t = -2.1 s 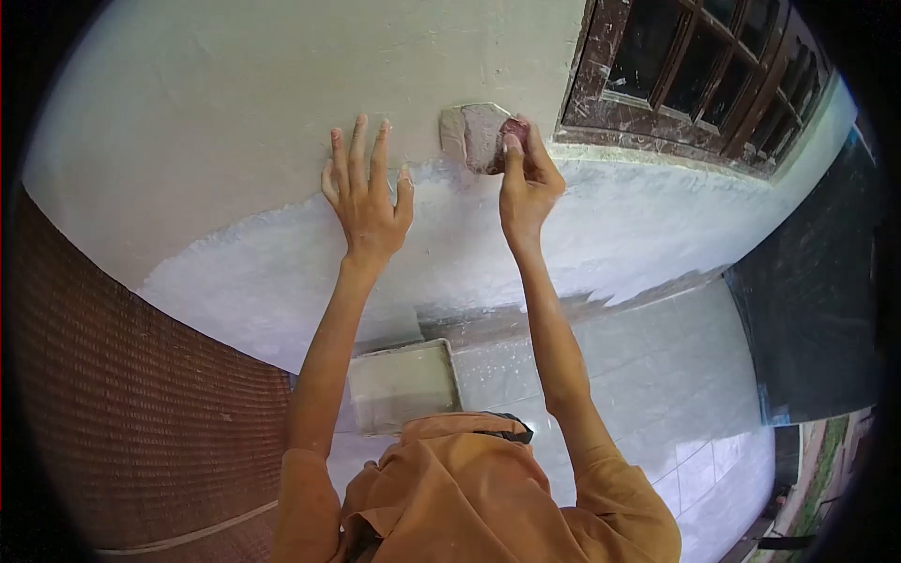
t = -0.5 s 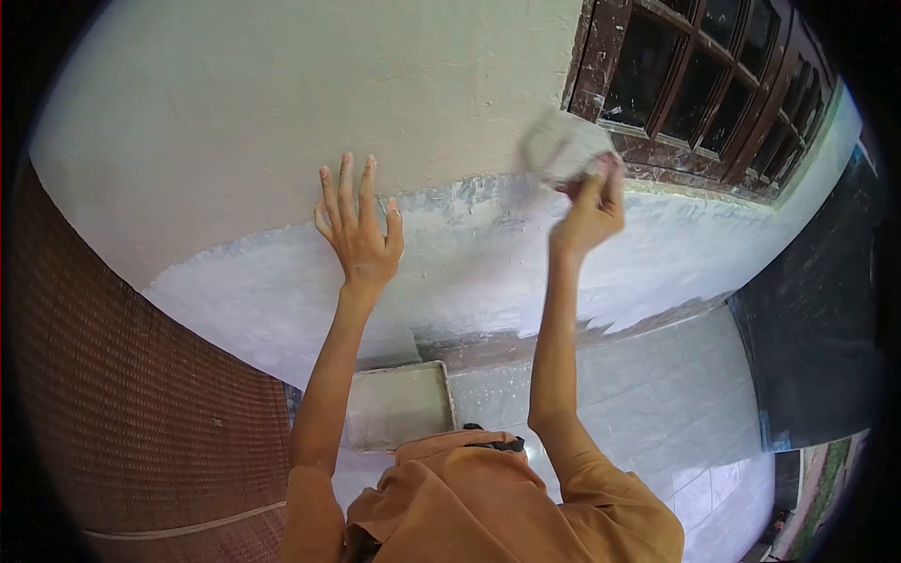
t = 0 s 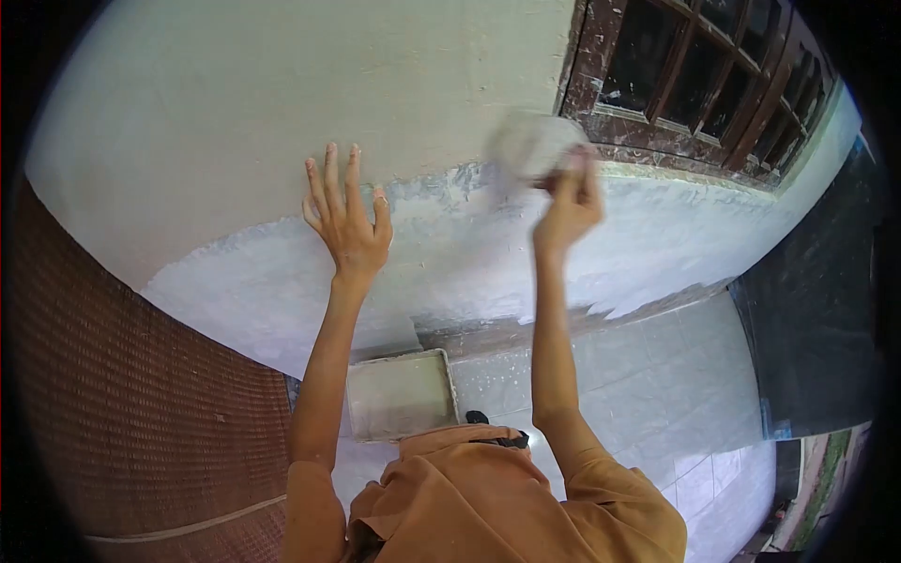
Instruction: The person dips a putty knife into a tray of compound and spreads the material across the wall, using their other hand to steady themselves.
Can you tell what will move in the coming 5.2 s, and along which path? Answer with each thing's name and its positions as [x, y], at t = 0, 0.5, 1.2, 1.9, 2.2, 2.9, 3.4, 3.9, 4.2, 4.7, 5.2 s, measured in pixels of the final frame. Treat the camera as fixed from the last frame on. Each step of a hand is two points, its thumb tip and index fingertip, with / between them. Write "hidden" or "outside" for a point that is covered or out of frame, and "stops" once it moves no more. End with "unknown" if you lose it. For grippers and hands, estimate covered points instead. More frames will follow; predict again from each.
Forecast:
red putty knife coated in compound: [543, 151] [511, 153] [488, 148] [604, 160] [448, 162] [598, 171] [606, 163] [562, 144] [446, 140] [434, 159] [448, 159]
right hand: [568, 162]/[575, 146] [541, 165]/[548, 148] [515, 152]/[524, 134] [628, 179]/[634, 167] [478, 170]/[486, 150] [612, 181]/[619, 169] [628, 177]/[637, 166] [586, 153]/[593, 138] [478, 144]/[492, 123] [465, 162]/[475, 143] [476, 162]/[488, 141]

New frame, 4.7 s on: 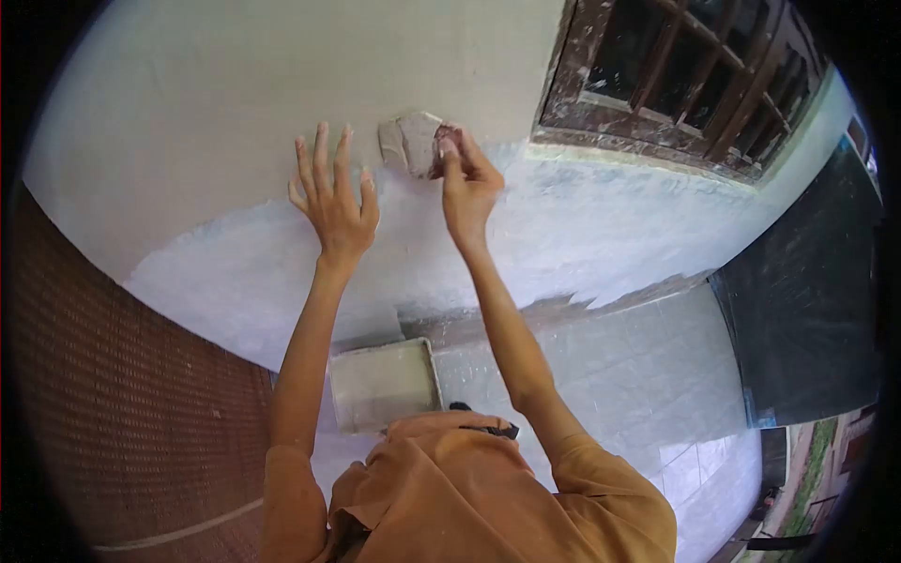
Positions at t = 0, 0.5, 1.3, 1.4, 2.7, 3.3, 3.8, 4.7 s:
red putty knife coated in compound: [418, 145] [432, 145] [450, 266] [438, 292] [376, 416] [386, 390] [399, 285] [338, 184]
left hand: [368, 173]/[350, 130] [365, 179]/[348, 135] [329, 282]/[308, 249] [328, 313]/[307, 284] [356, 427]/[373, 424] [336, 417]/[352, 418] [304, 274]/[300, 243] [292, 222]/[263, 188]
right hand: [448, 147]/[459, 129] [460, 147]/[472, 127] [472, 260]/[477, 249] [460, 288]/[462, 279] [382, 410]/[372, 406] [396, 381]/[391, 373] [421, 302]/[417, 284] [350, 223]/[322, 206]

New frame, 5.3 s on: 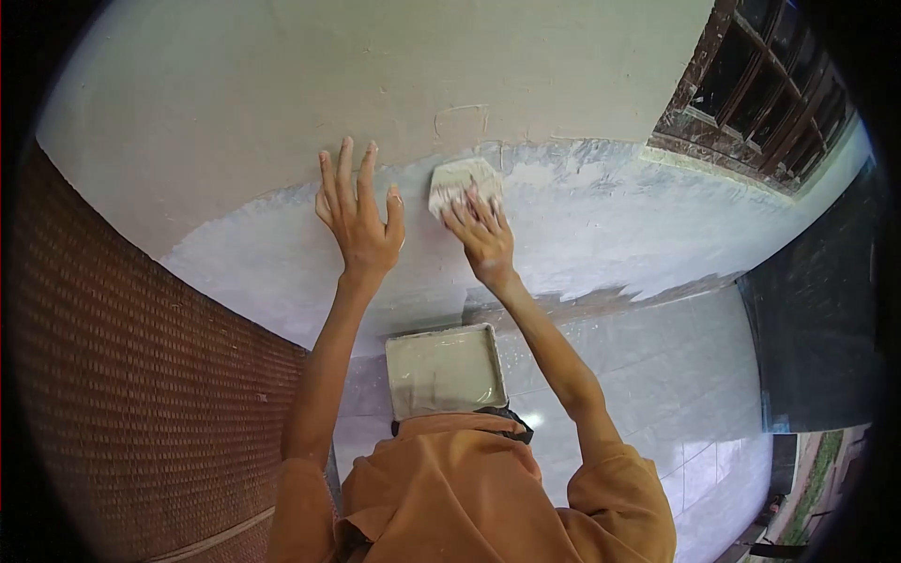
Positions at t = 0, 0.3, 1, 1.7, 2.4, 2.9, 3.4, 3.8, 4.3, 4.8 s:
red putty knife coated in compound: [466, 191] [483, 145] [529, 118] [569, 135] [544, 135] [568, 141] [518, 147] [592, 143] [538, 119] [485, 138]
left hand: [391, 190]/[371, 146] [395, 182]/[378, 137] [388, 172]/[363, 127] [376, 186]/[347, 140] [379, 180]/[353, 135] [372, 182]/[346, 138] [375, 173]/[349, 130] [376, 173]/[350, 128] [374, 157]/[349, 111] unknown
right hand: [464, 229]/[448, 209] [515, 159]/[525, 129] [560, 128]/[577, 106] [586, 144]/[601, 126] [569, 145]/[577, 124] [588, 155]/[604, 138] [552, 157]/[555, 138] [618, 159]/[626, 146] [570, 132]/[583, 114] [519, 145]/[529, 121]

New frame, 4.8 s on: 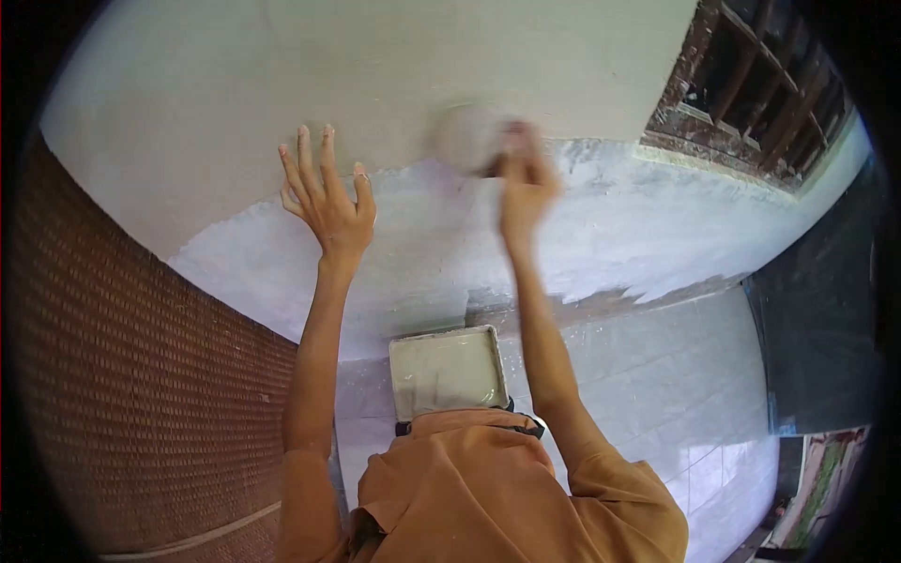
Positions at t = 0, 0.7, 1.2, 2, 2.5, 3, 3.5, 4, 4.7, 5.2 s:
red putty knife coated in compound: [474, 139] [514, 122] [581, 130] [410, 138] [434, 144] [466, 149] [586, 171] [468, 361] [431, 405] [428, 412]
right hand: [507, 145]/[517, 121] [540, 132]/[557, 115] [612, 141]/[619, 125] [443, 139]/[454, 117] [465, 146]/[470, 125] [495, 157]/[502, 136] [609, 184]/[618, 172] [479, 356]/[483, 345] [437, 400]/[430, 396] [433, 407]/[426, 403]

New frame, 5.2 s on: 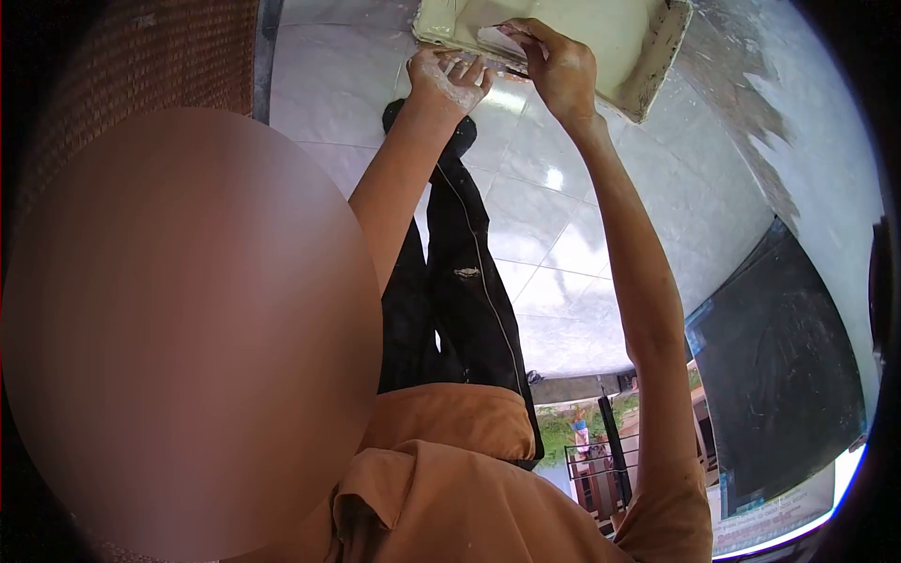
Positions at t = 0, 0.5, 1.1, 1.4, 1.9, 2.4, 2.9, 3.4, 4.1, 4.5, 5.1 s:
red putty knife coated in compound: [504, 42] [545, 28] hidden hidden hidden hidden hidden hidden hidden hidden hidden
left hand: [425, 49]/[448, 56] [413, 42]/[424, 54] unknown
right hand: [521, 38]/[511, 22] [576, 21]/[567, 2] unknown

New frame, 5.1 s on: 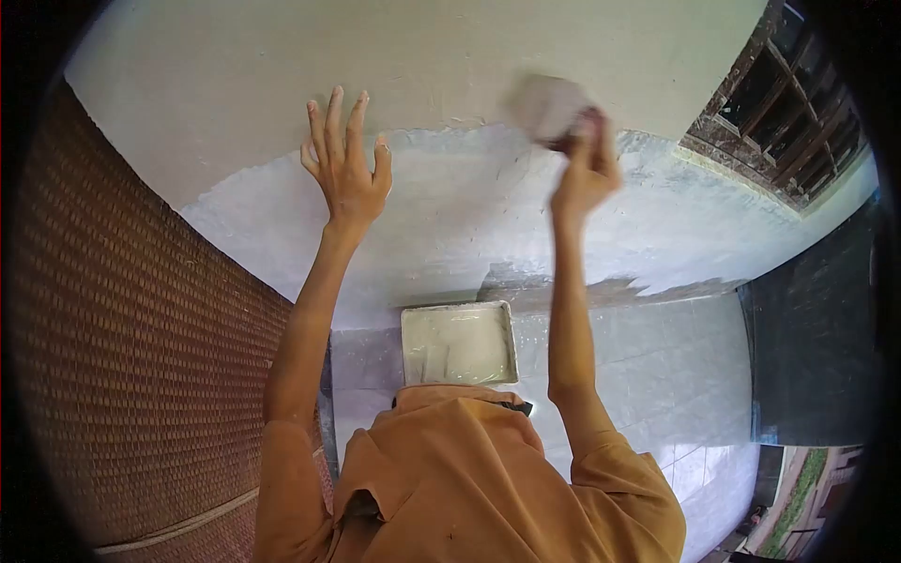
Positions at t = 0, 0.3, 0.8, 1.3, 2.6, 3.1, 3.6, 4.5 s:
red putty knife coated in compound: [553, 113] [580, 125] [603, 139] [607, 112] [598, 132] [576, 94] [587, 108] [456, 122]
right hand: [582, 127]/[592, 110] [601, 138]/[614, 124] [613, 145]/[625, 130] [632, 130]/[643, 114] [622, 145]/[633, 133] [607, 111]/[620, 97] [611, 124]/[625, 110] [484, 132]/[494, 115]

